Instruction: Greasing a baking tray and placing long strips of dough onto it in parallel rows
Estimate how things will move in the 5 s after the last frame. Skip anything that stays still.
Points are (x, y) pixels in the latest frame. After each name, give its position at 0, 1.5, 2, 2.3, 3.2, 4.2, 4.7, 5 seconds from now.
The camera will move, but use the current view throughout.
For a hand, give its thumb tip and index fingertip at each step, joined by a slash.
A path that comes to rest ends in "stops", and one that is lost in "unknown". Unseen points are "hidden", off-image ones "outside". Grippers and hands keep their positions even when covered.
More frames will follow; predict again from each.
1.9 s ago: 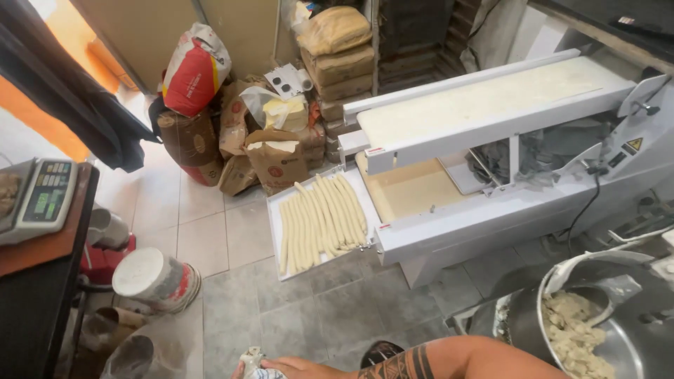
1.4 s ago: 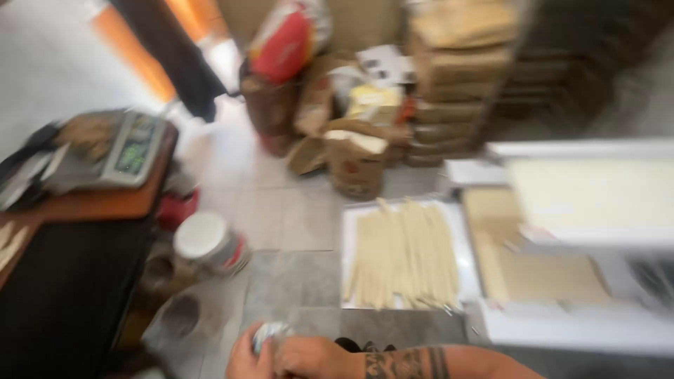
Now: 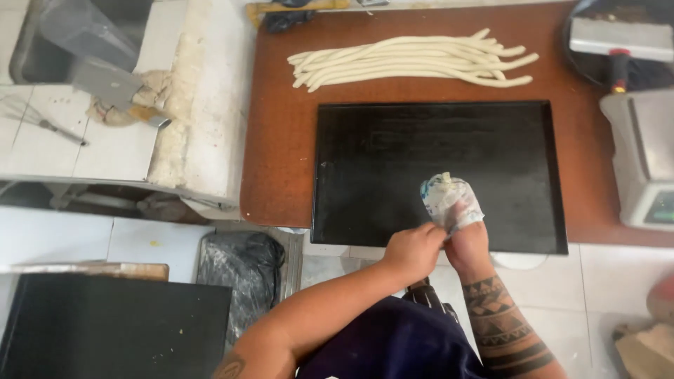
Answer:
greasy printed plastic bag: (451, 202) (426, 145) (367, 142) (334, 125) (329, 217) (446, 112) (547, 111) (559, 193)
black baking tray: (437, 176) (448, 161) (411, 163) (400, 160) (407, 154) (423, 162) (425, 172) (423, 170)
left hand: (435, 246)/(437, 241) (411, 220)/(410, 222) (305, 247)/(314, 251) (304, 241)/(319, 252) (307, 243)/(319, 248) (314, 163)/(309, 147) (315, 158)/(311, 150) (317, 159)/(314, 150)
right hand: (450, 198)/(434, 188) (403, 145)/(407, 142) (351, 145)/(351, 138) (322, 133)/(327, 135) (305, 201)/(311, 205) (427, 109)/(432, 108) (532, 113)/(528, 121) (538, 183)/(539, 193)

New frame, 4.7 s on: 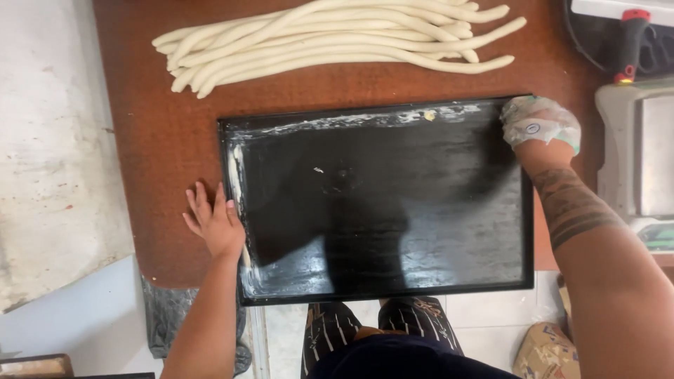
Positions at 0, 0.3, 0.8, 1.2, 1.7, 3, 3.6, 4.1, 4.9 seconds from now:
greasy printed plastic bag: (539, 123) (541, 233) (426, 277) (350, 278) (520, 129) (326, 263) (412, 192) (430, 200) (327, 270)
black baking tray: (379, 200) (375, 198) (390, 188) (387, 186) (377, 199) (375, 198) (385, 194) (392, 200) (388, 188)
right hand: (518, 126)/(512, 132) (516, 219)/(516, 226) (422, 262)/(432, 270) (374, 255)/(388, 260) (496, 143)/(501, 148) (349, 213)/(356, 212) (423, 187)/(428, 179) (414, 194)/(412, 189) (338, 255)/(340, 257)

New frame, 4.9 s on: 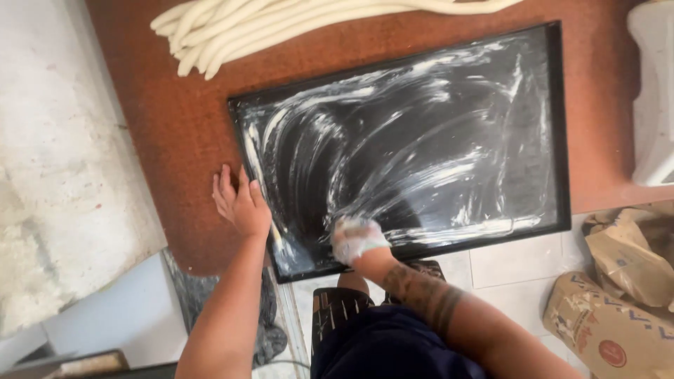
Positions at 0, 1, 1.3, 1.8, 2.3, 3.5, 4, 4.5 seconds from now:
greasy printed plastic bag: (357, 238) (531, 218) (429, 245) (446, 247) (532, 224) outside hidden hidden
black baking tray: (405, 151) (398, 151) (404, 154) (407, 158) (400, 162) (422, 160) (422, 165) (414, 166)
left hand: (254, 183)/(244, 168) (251, 186)/(243, 172) (252, 186)/(242, 172) (254, 189)/(243, 174) (243, 220)/(227, 201) (407, 230)/(389, 212) (291, 245)/(269, 258) (413, 165)/(458, 136)
right hand: (365, 222)/(367, 225) (511, 200)/(515, 215) (430, 220)/(434, 225) (451, 233)/(440, 227) (515, 226)/(498, 206) outside (559, 170)/(560, 169) (457, 193)/(440, 162)

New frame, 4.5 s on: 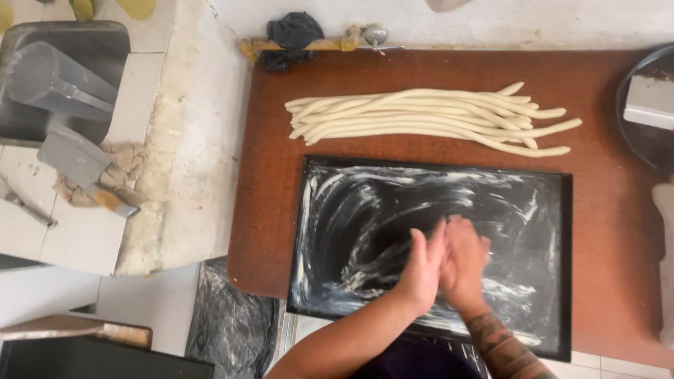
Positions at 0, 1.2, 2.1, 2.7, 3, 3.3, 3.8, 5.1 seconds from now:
long dough strip: (416, 93) (428, 97) (444, 184) (429, 181) (428, 178) (425, 182) (418, 178) (433, 185)
left hand: (416, 237)/(458, 229) (325, 130)/(324, 120) (328, 168)/(328, 176) (319, 176)/(326, 170) (323, 176)/(323, 169) (321, 171)/(317, 167) (316, 166)/(313, 164) (397, 182)/(403, 172)
right hand: (449, 274)/(443, 247) (506, 120)/(518, 117) (552, 171)/(551, 178) (411, 180)/(413, 176) (411, 177)/(413, 171) (392, 178)/(388, 170) (394, 172)/(391, 167) (465, 190)/(466, 178)

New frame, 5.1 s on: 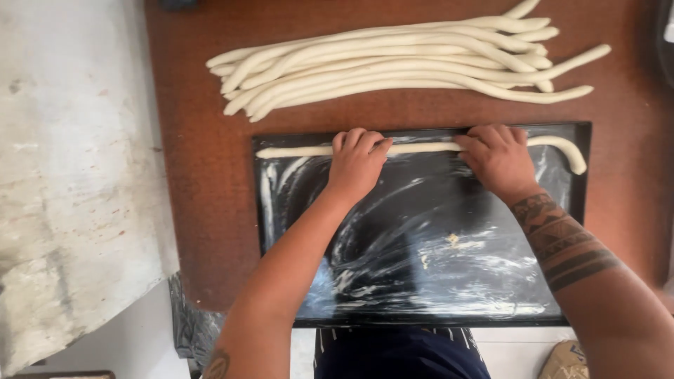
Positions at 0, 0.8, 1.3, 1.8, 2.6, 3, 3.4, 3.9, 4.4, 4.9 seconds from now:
long dough strip: (423, 147) (407, 150) (404, 153) (400, 152) (405, 150) (409, 152) (424, 147) (438, 147) (431, 147) (431, 147)
left hand: (380, 155)/(388, 143) (466, 149)/(473, 139) (485, 148)/(494, 137) (490, 140)/(508, 138) (466, 147)/(473, 136) (467, 150)/(474, 138) (456, 180)/(466, 150) (310, 177)/(293, 145) (277, 105)/(273, 89) (295, 98)/(304, 97)
right hand: (466, 154)/(467, 139) (530, 152)/(539, 136) (566, 154)/(575, 136) (589, 148)/(595, 131) (529, 156)/(531, 134) (512, 149)/(507, 134) (460, 172)/(472, 137) (460, 166)/(470, 142) (514, 99)/(525, 66) (518, 93)/(526, 89)

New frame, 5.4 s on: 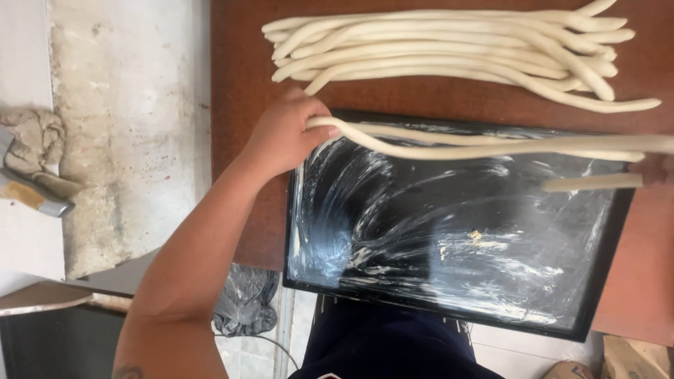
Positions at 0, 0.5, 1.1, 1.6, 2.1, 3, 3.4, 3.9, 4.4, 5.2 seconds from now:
long dough strip: (505, 148) (482, 178) (477, 177) (470, 173) (469, 173) (474, 174) (476, 173) (470, 174) (469, 173) (467, 169)
left hand: (336, 135)/(330, 123) (329, 169)/(329, 160) (320, 158)/(321, 147) (312, 151)/(313, 145) (309, 152)/(311, 143) (308, 146)/(307, 138) (308, 148)/(308, 137) (334, 165)/(333, 141) (360, 163)/(362, 145) (443, 172)/(453, 154)
right hand: (624, 165)/(617, 152) (422, 187)/(422, 157) (406, 167)/(406, 151) (367, 157)/(363, 147) (365, 153)/(363, 144) (381, 152)/(371, 141) (407, 159)/(400, 146) (402, 166)/(395, 146) (477, 180)/(480, 168) (536, 200)/(547, 180)

